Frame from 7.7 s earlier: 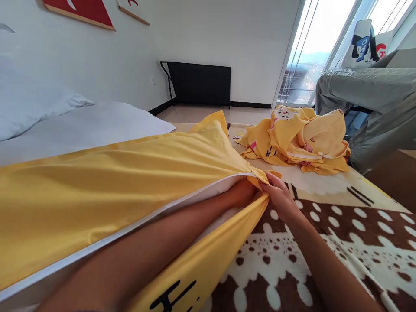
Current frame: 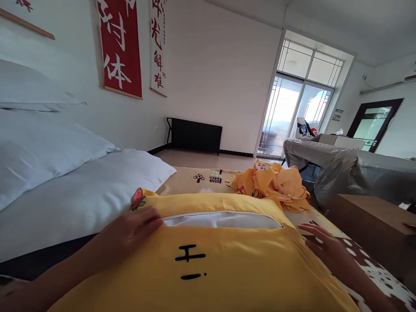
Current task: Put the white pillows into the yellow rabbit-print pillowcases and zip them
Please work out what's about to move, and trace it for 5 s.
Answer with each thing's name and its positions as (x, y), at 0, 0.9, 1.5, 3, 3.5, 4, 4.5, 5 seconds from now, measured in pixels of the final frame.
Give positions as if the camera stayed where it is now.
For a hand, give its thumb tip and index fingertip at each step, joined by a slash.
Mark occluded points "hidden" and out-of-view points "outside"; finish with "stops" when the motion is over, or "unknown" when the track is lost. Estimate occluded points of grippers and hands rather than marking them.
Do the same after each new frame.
yellow printed zip pillowcase: (211, 247) (206, 224) (219, 215) (217, 201) (217, 200) (215, 204) (210, 205) (211, 205)
white pillow: (218, 222) (210, 214) (219, 207) (213, 209) (208, 216) stops
left hand: (163, 225)/(158, 234) (167, 157)/(168, 158) (181, 198)/(181, 205) (150, 203)/(149, 200) unknown
right hand: (305, 245)/(298, 232) (280, 173)/(286, 181) (259, 205)/(260, 218) (268, 214)/(269, 218) (219, 235)/(216, 219) (205, 241)/(209, 233) (139, 254)/(141, 241) (238, 227)/(238, 228)

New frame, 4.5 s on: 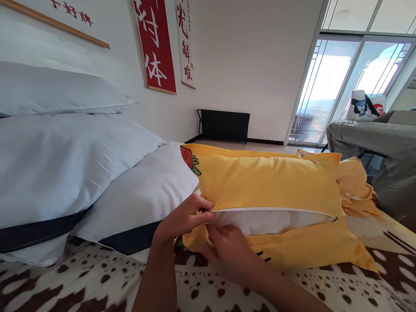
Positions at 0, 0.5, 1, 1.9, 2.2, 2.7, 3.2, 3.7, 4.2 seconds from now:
yellow printed zip pillowcase: (266, 204) (261, 201) (258, 199) (263, 202) (259, 200) (258, 200) (261, 199) (269, 201) (268, 202)
white pillow: (266, 221) (260, 215) (256, 211) (262, 189) (258, 187) (256, 188) (260, 188) stops
right hand: (202, 247)/(201, 233) (299, 231)/(297, 231) (325, 211)/(333, 222) (327, 201)/(327, 210) (326, 197)/(326, 206) (322, 198)/(322, 207) (325, 199)/(330, 209) (331, 219)/(333, 224) (328, 215)/(334, 222)

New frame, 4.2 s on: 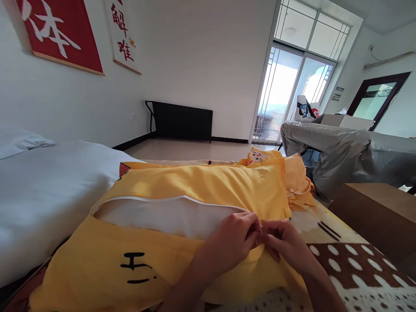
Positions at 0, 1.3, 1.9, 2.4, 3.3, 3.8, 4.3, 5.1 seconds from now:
yellow printed zip pillowcase: (182, 237) (181, 238) (185, 234) (185, 234) (186, 233) (186, 233) (186, 233) (189, 228)
white pillow: (174, 217) (175, 216) (179, 213) (179, 212) (180, 211) (180, 211) (177, 212) (167, 209)
left hand: (256, 234)/(258, 239) (257, 227)/(260, 233) (260, 225)/(265, 231) (249, 233)/(254, 239) (259, 223)/(264, 224) (261, 222)/(262, 230) (250, 218)/(251, 225) (226, 205)/(226, 215)
right hand: (261, 239)/(267, 248) (265, 232)/(267, 235) (269, 229)/(270, 232) (267, 221)/(269, 229) (266, 222)/(266, 229) (267, 225)/(267, 233) (272, 227)/(274, 232) (274, 221)/(279, 228)

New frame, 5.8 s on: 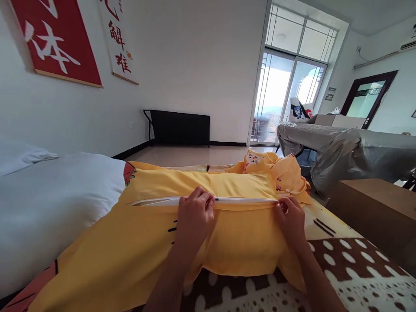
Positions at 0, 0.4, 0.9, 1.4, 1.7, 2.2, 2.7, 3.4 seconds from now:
yellow printed zip pillowcase: (192, 227) (201, 234) (189, 261) (196, 260) (193, 263) (194, 263) (190, 266) (192, 261)
left hand: (211, 198)/(215, 204) (191, 203)/(196, 209) (165, 277)/(175, 286) (130, 301)/(137, 306) (76, 301)/outside outside outside (57, 298)/outside
right hand: (277, 203)/(276, 206) (286, 201)/(285, 202) (226, 270)/(210, 258) (177, 288)/(172, 298) (176, 286)/(174, 298) (178, 289)/(174, 302) (180, 289)/(178, 302) (183, 286)/(183, 301)

